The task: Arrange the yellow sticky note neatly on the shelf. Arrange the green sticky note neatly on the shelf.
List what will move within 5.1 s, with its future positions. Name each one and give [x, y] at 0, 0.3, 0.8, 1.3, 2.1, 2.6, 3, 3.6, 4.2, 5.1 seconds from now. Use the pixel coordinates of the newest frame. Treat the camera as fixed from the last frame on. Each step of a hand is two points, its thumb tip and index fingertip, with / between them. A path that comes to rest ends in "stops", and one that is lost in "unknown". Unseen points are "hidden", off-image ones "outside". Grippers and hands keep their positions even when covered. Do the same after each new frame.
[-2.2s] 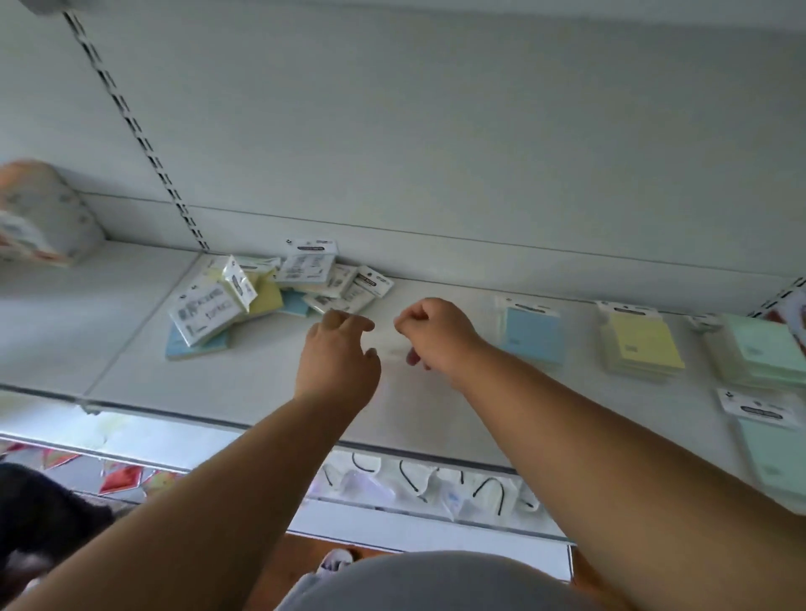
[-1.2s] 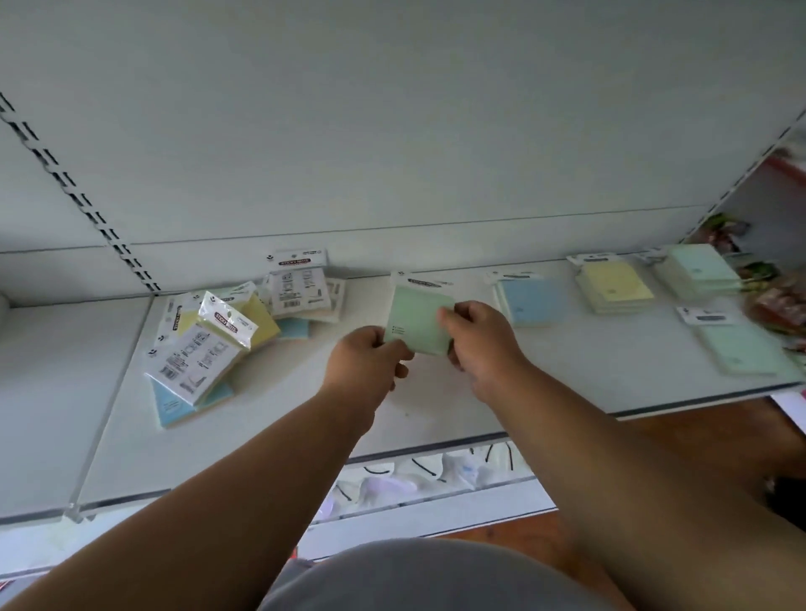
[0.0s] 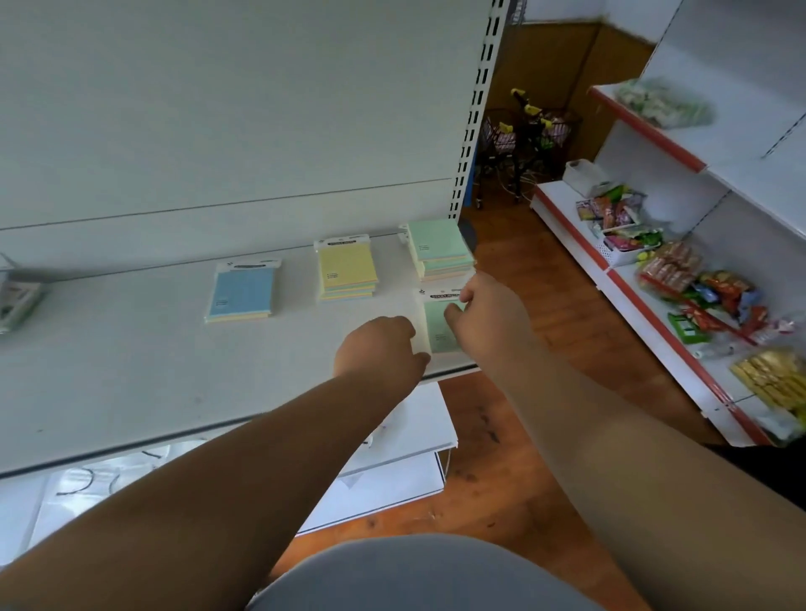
green sticky note pack: [445, 322] [461, 317] stops
yellow sticky note pack: outside outside outside outside [104, 327] [356, 340] stops
green sticky note pack: [18, 304] [18, 304] [18, 304] [18, 304] [18, 304] [18, 304] [18, 304] [18, 304] [25, 299] [320, 297]
left hand: [424, 346]/[411, 328] [304, 351]/[302, 338] outside outside [29, 365]/[43, 361] [321, 363]/[319, 344] [337, 360]/[327, 345] [116, 364]/[116, 357] outside [279, 295]/[280, 293]
right hand: [450, 303]/[464, 298] [316, 307]/[327, 308] outside outside [93, 304]/[119, 313] [363, 316]/[385, 324] [375, 319]/[384, 311] [136, 327]/[150, 332] [41, 307]/[12, 307] [316, 317]/[336, 304]

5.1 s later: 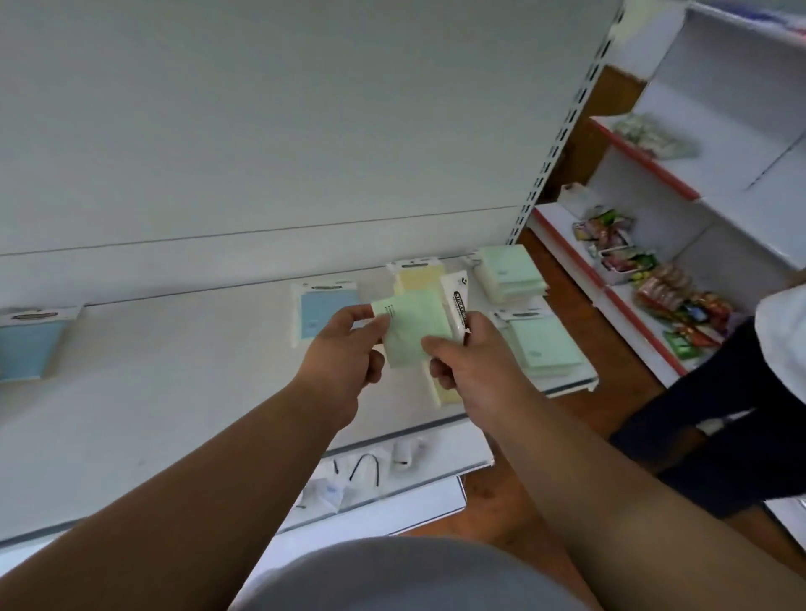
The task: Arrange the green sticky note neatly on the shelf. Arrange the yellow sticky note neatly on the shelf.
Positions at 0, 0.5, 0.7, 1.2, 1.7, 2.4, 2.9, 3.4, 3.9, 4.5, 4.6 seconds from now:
green sticky note pack: [419, 322] [540, 330] [531, 333] [540, 327] stops
yellow sticky note pack: outside outside outside outside outside outside [202, 345] [419, 276] [416, 287] [425, 284] [425, 284]
left hand: [385, 321]/[383, 318] [529, 352]/[519, 368] [531, 346]/[511, 350] [396, 365]/[382, 388] [23, 413]/[26, 410] outside [161, 386]/[137, 347] [401, 298]/[396, 279] [398, 310]/[391, 292] [26, 408]/[15, 391] outside
right hand: [423, 343]/[439, 330] [555, 314]/[569, 304] [551, 320]/[562, 307] [422, 326]/[433, 316] [78, 378]/[94, 371] outside [211, 314]/[231, 320] [436, 260]/[442, 248] [420, 269]/[425, 260] [85, 350]/[98, 345] [8, 379]/[21, 367]

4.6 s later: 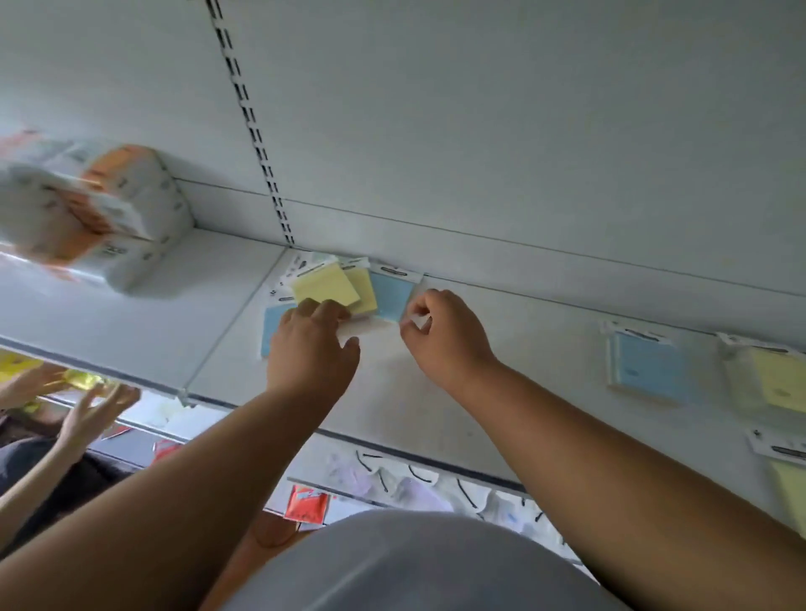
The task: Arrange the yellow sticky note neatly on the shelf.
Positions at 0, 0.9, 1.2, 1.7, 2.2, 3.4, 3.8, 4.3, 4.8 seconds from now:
yellow sticky note pack: [322, 286] [489, 334] [777, 457] outside outside outside hidden hidden hidden
yellow sticky note pack: [360, 290] [360, 290] [360, 290] [360, 290] [360, 290] [460, 335] [733, 460] outside outside
left hand: [352, 337]/[344, 315] [452, 366]/[461, 358] [706, 483]/[715, 454] outside/[803, 501] [562, 445]/[562, 431] [427, 347]/[430, 332] [719, 495]/[705, 450] outside/[776, 462] [577, 433]/[564, 405]
right hand: [406, 323]/[412, 316] [513, 323]/[524, 319] [768, 428]/[784, 432] outside [600, 390]/[623, 404] [473, 319]/[484, 322] [767, 453]/[791, 458] outside [625, 383]/[650, 396]

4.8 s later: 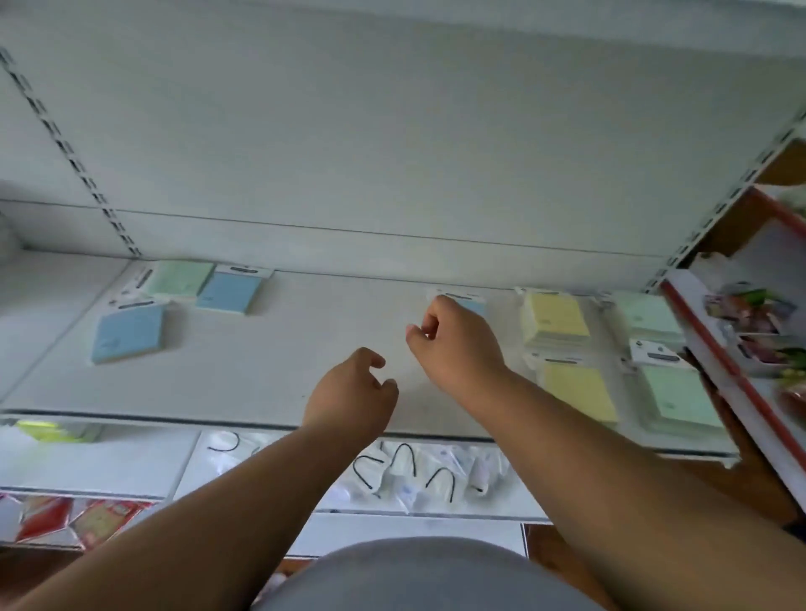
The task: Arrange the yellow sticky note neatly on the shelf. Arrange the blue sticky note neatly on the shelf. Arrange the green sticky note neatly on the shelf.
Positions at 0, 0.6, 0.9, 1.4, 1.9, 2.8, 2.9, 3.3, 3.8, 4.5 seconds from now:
blue sticky note pack: [128, 330] [123, 326] [168, 325] [386, 358] [451, 377] [403, 366] [403, 366] [403, 366] hidden hidden
blue sticky note pack: [230, 290] [230, 290] [230, 290] [230, 290] [230, 290] [228, 288] [226, 290] [271, 304] [450, 370] [465, 382]
left hand: [387, 375]/[380, 357] [101, 345]/[93, 327] [141, 343]/[151, 327] [365, 374]/[366, 344] [434, 393]/[422, 368] [189, 308]/[196, 294] [190, 303]/[192, 299] [243, 323]/[248, 316] [411, 381]/[408, 379] [348, 379]/[346, 374]
right hand: [411, 325]/[428, 332] [141, 316]/[151, 326] [177, 308]/[181, 318] [404, 346]/[420, 352] [459, 360]/[486, 335] [239, 285]/[237, 288] [245, 277]/[248, 291] [288, 289]/[296, 292] [469, 355]/[480, 354] [379, 346]/[394, 334]

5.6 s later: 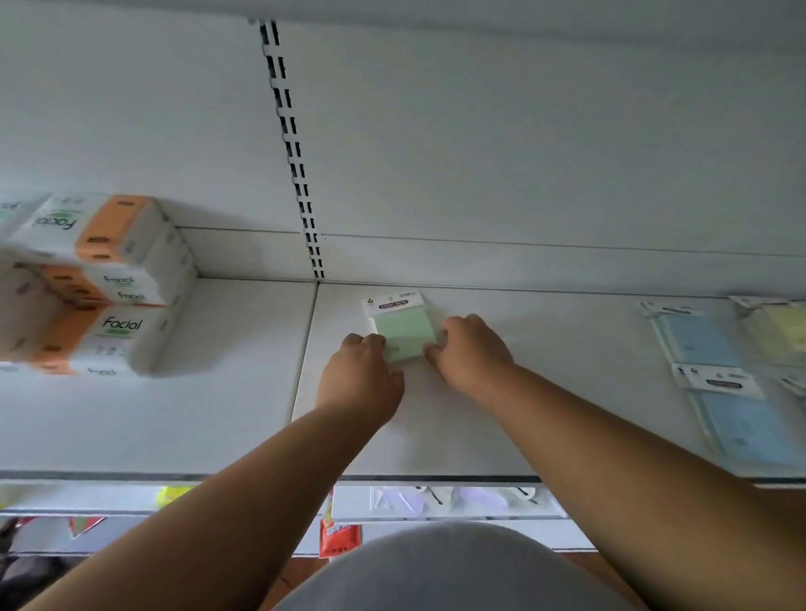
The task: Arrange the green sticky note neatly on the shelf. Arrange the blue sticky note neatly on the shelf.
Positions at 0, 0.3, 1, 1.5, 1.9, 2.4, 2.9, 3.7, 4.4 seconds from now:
green sticky note pack: [403, 328] [458, 329] outside outside outside outside stops
stack of blue sticky note packs: [693, 336] [693, 336] [693, 336] [693, 336] [693, 336] [693, 336] [693, 336] [681, 334] [452, 313]
left hand: [392, 364]/[383, 345] [441, 358]/[441, 345] outside outside outside outside [724, 410]/[711, 392] [674, 341]/[653, 333] [420, 322]/[413, 313]
right hand: [427, 344]/[445, 338] [482, 349]/[497, 340] outside outside outside outside [773, 388]/[786, 399] [709, 345]/[705, 351] [482, 317]/[480, 324]

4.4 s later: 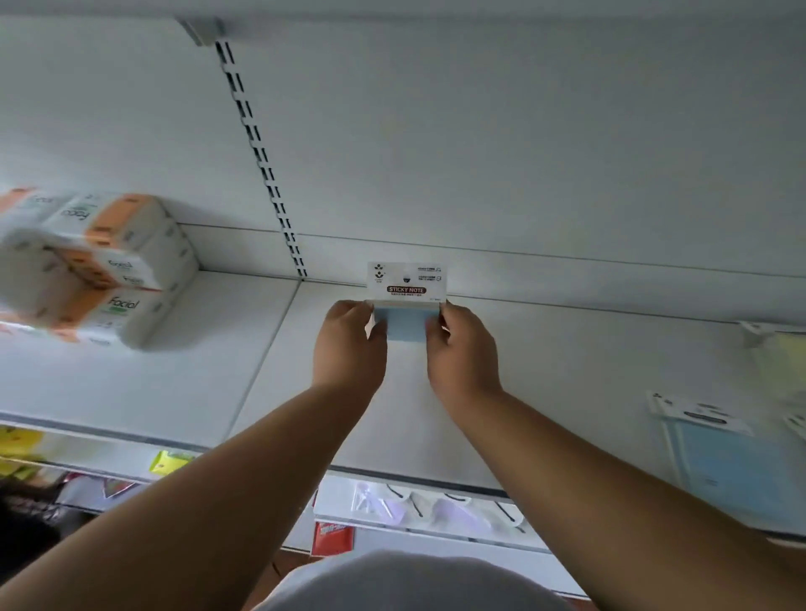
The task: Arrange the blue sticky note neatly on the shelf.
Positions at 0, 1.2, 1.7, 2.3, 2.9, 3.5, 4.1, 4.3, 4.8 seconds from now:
blue sticky note pack: [724, 462] [724, 462] [724, 462] [724, 462] [724, 462] [696, 445] [574, 424] [576, 424] [439, 417]
stack of blue sticky note packs: [407, 314] [381, 315] stops
left hand: [374, 320]/[371, 312] [365, 332]/[348, 301] [356, 340]/[357, 321] [351, 339]/[356, 319] [496, 420]/[500, 403] [670, 450]/[640, 423] [531, 432]/[527, 416] [530, 431]/[527, 418] [401, 418]/[394, 408]
right hand: [434, 319]/[433, 327] [405, 321]/[411, 326] [393, 347]/[407, 330] [407, 342]/[410, 331] [546, 389]/[550, 390] [710, 452]/[727, 418] [592, 434]/[608, 425] [592, 438]/[605, 434] [457, 412]/[471, 416]

